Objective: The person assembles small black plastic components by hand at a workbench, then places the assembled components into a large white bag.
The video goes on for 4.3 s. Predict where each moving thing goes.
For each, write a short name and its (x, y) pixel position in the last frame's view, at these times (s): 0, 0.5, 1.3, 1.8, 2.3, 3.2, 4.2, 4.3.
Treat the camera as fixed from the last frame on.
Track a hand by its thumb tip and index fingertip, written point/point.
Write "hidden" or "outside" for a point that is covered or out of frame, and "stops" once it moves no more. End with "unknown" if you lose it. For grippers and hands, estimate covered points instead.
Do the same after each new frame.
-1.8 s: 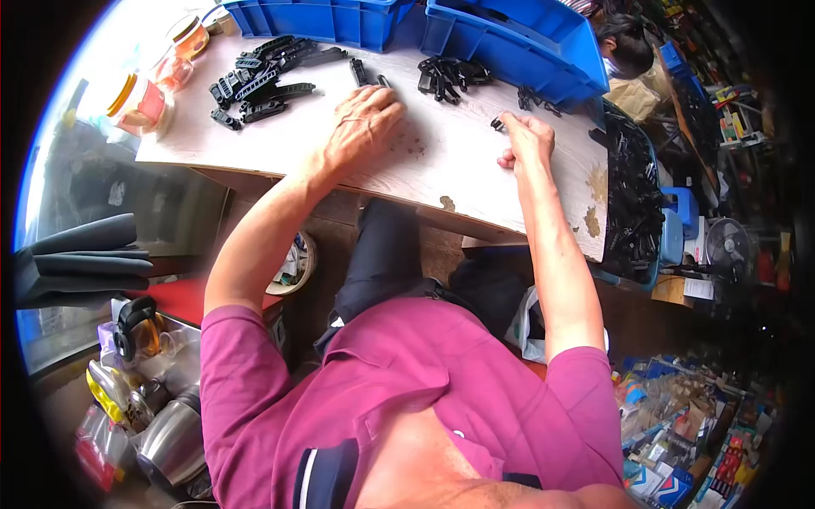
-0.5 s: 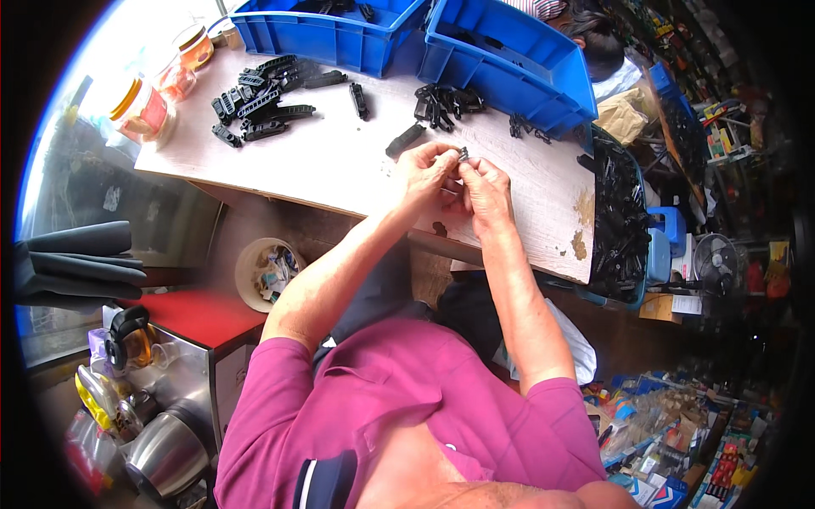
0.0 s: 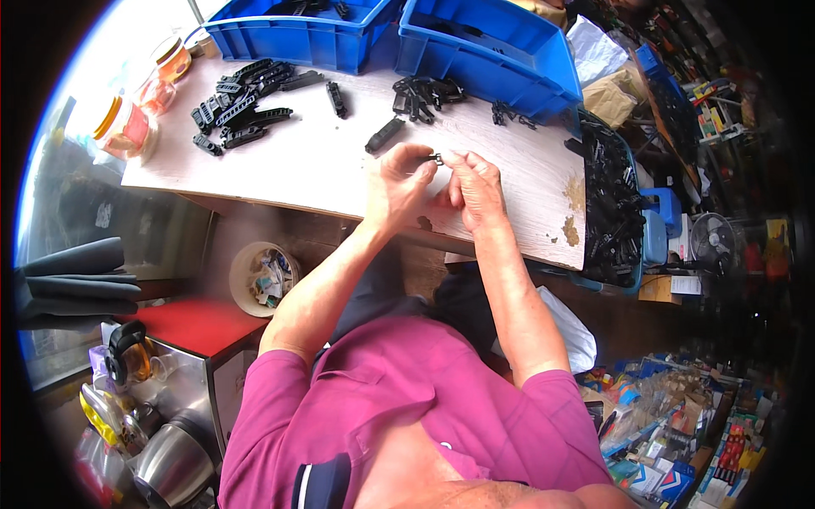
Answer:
long black plastic housing: (385, 135) (385, 135) (425, 165) (422, 171) (405, 156) (396, 139) (427, 158) (427, 160)
small black plastic clip: (436, 159) (428, 167) (447, 162) (444, 171) (422, 152) (414, 132) hidden hidden
left hand: (431, 164)/(427, 153) (432, 175)/(424, 154) (433, 175)/(428, 157) (439, 173)/(438, 161) (407, 160)/(402, 151) (406, 144)/(398, 131) (433, 169)/(431, 151) (435, 171)/(434, 154)
right hand: (448, 153)/(444, 162) (442, 160)/(440, 172) (463, 155)/(465, 165) (451, 164)/(454, 173) (443, 130)/(455, 130) (464, 143)/(459, 163) (477, 150)/(465, 162) (476, 151)/(465, 164)

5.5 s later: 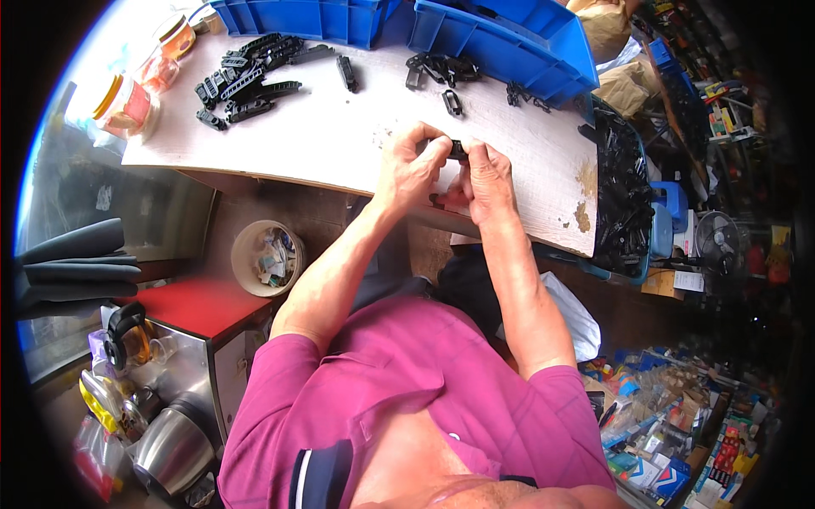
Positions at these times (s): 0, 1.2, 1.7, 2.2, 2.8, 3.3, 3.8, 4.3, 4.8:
long black plastic housing: (346, 73) (346, 73) (346, 73) (346, 73) (346, 73) (374, 82) (420, 123) (446, 145) (443, 146)
small black plastic clip: hidden hidden (539, 105) (480, 119) (462, 146) (461, 141) (469, 134) (463, 143) (465, 143)
left hand: (446, 141)/(446, 146) (450, 130)/(449, 114) (447, 123)/(450, 107) (470, 123)/(473, 119) (449, 134)/(452, 130) (359, 96)/(370, 73) (426, 131)/(422, 116) (457, 153)/(454, 133) (454, 141)/(452, 138)
right hand: (470, 136)/(455, 151) (521, 129)/(520, 133) (541, 109)/(545, 110) (484, 130)/(483, 132) (475, 138)/(471, 144) (480, 138)/(475, 153) (487, 131)/(476, 139) (478, 139)/(472, 144) (470, 137)/(466, 143)

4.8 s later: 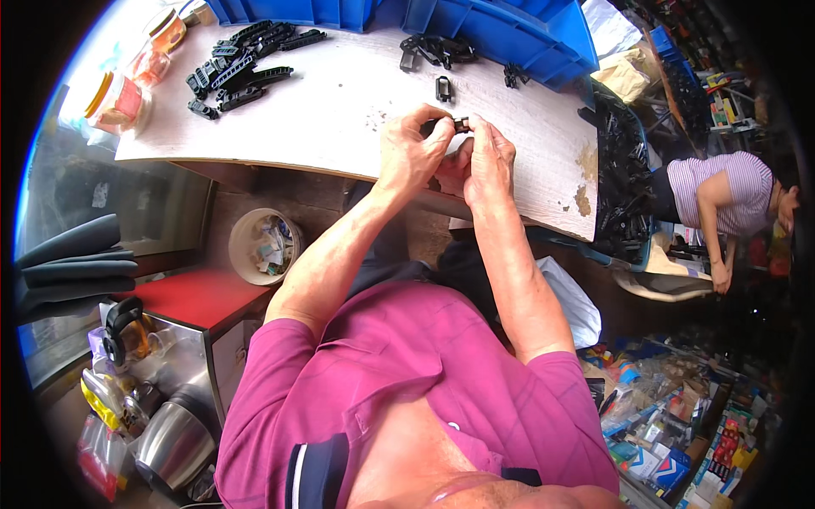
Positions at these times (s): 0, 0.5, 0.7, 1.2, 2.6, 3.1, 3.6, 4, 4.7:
long black plastic housing: (438, 127) (435, 128) (435, 127) (433, 131) (424, 106) (433, 127) (437, 133) (436, 128) hidden
small black plastic clip: (461, 125) (454, 126) (456, 124) (456, 132) (444, 99) hidden hidden hidden hidden
black plastic open-frame cover: (443, 89) (443, 89) (443, 89) (443, 89) (435, 127) (453, 127) (454, 132) (453, 129) hidden
left hand: (449, 122)/(447, 120) (445, 124)/(444, 123) (445, 123)/(443, 122) (449, 131)/(446, 125) (434, 111)/(425, 97) (438, 138)/(440, 121) (437, 143)/(441, 126) (440, 120)/(437, 124) outside
right hand: (466, 118)/(462, 124) (465, 119)/(460, 127) (472, 119)/(471, 127) (463, 119)/(456, 135) (448, 122)/(450, 131) (469, 120)/(467, 131) (469, 124)/(468, 134) (464, 122)/(458, 130) (466, 114)/(450, 132)

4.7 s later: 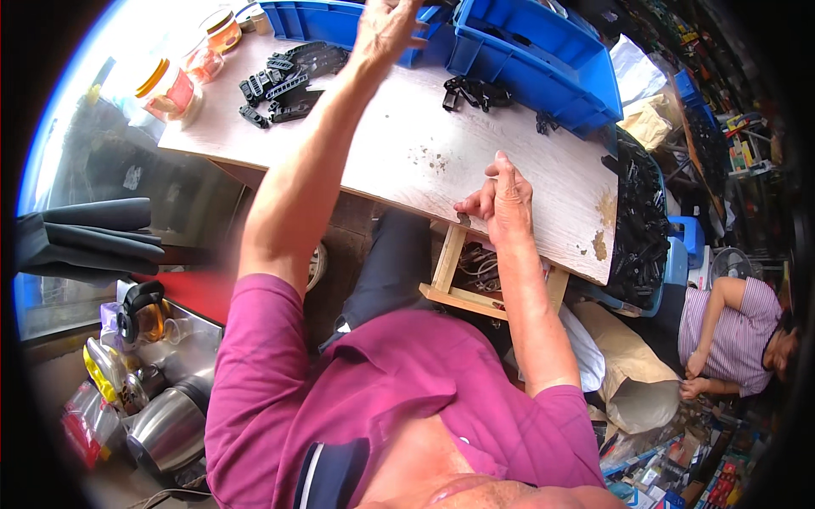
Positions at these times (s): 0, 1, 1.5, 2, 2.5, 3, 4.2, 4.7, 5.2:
long black plastic housing: hidden (427, 137) (422, 118) (414, 118) (414, 118) (442, 142) (433, 146) (418, 139) (418, 137)
small black plastic clip: hidden (544, 127) (553, 147) (496, 169) (487, 168) (494, 153) (451, 142) (436, 132) (435, 130)
left hand: outside (440, 149)/(438, 136) (410, 129)/(428, 108) (490, 158)/(488, 156) (463, 144)/(458, 133) (450, 147)/(447, 134) (442, 153)/(435, 140) (426, 149)/(417, 133) (424, 149)/(417, 133)
right hand: (498, 155)/(482, 171) (550, 123)/(555, 127) (564, 148)/(558, 159) (514, 164)/(503, 175) (502, 165)/(499, 174) (510, 154)/(509, 161) (488, 138)/(492, 143) (444, 102)/(452, 106) (443, 100)/(444, 99)

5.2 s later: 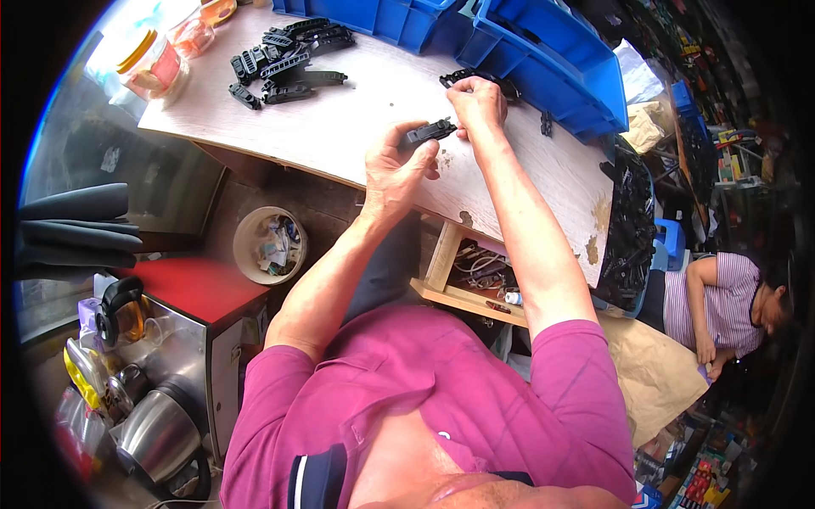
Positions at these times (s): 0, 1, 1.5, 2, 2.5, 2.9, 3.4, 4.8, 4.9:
long black plastic housing: (429, 132) (428, 121) (454, 161) (449, 155) hidden hidden hidden hidden hidden
long black plastic housing: (322, 79) (322, 79) (322, 79) (322, 79) (322, 79) (328, 75) (389, 89) (406, 106) (406, 106)
small black plastic clip: (546, 130) (546, 130) (546, 130) (546, 130) (546, 130) (546, 130) (546, 130) (541, 154) (542, 153)
small black plastic clip: (546, 118) (546, 118) (546, 118) (546, 118) (546, 118) (546, 118) (546, 118) (553, 154) (554, 153)
black plastic open-frame cover: (451, 80) (454, 153) (477, 163) (469, 159) hidden hidden hidden hidden hidden
left hand: (434, 145)/(427, 127) (440, 132)/(433, 117) (455, 171)/(462, 152) (456, 152)/(453, 151) (473, 79)/(470, 86) (342, 69)/(346, 49) (377, 106)/(394, 80) (514, 161)/(512, 146) (510, 158)/(509, 143)
right hand: (452, 93)/(453, 92) (472, 145)/(467, 157) (494, 146)/(487, 161) (479, 149)/(471, 166) (496, 152)/(477, 171) (502, 160)/(498, 166) (551, 141)/(552, 148) (532, 161)/(529, 165) (533, 161)/(531, 165)

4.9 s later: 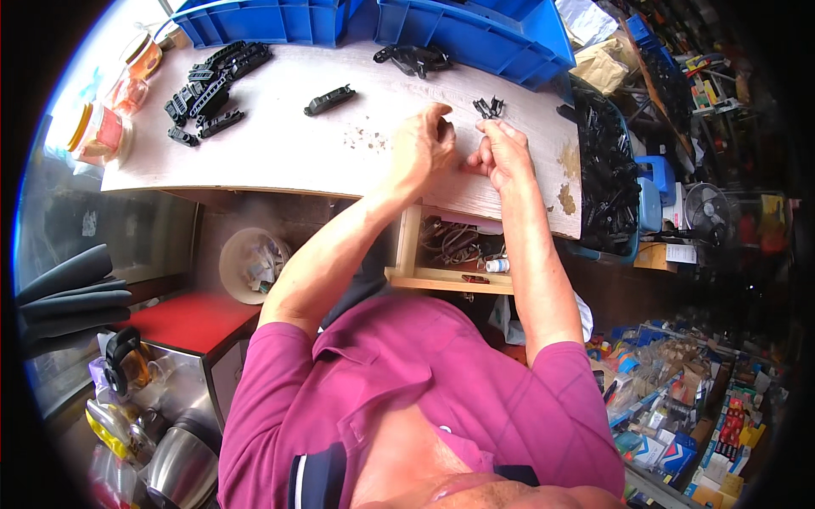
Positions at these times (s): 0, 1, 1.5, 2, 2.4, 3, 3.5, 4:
long black plastic housing: (330, 101) (330, 101) (330, 101) (334, 99) (402, 127) (406, 131) (409, 120) (401, 107)
small black plastic clip: (483, 109) (435, 117) (424, 144) (418, 129) (423, 121) (427, 126) (415, 149) (418, 121)
left hand: (451, 123)/(448, 109) (427, 119)/(431, 112) (419, 131)/(418, 126) (338, 109)/(329, 90) (412, 138)/(410, 120) (413, 139)/(413, 126) (420, 126)/(419, 116) (409, 112)/(400, 102)
right hand: (479, 121)/(479, 126) (442, 121)/(441, 125) (430, 129)/(429, 133) (439, 124)/(437, 132) (439, 112)/(440, 120) (441, 119)/(443, 127) (425, 133)/(427, 139) (411, 129)/(411, 141)

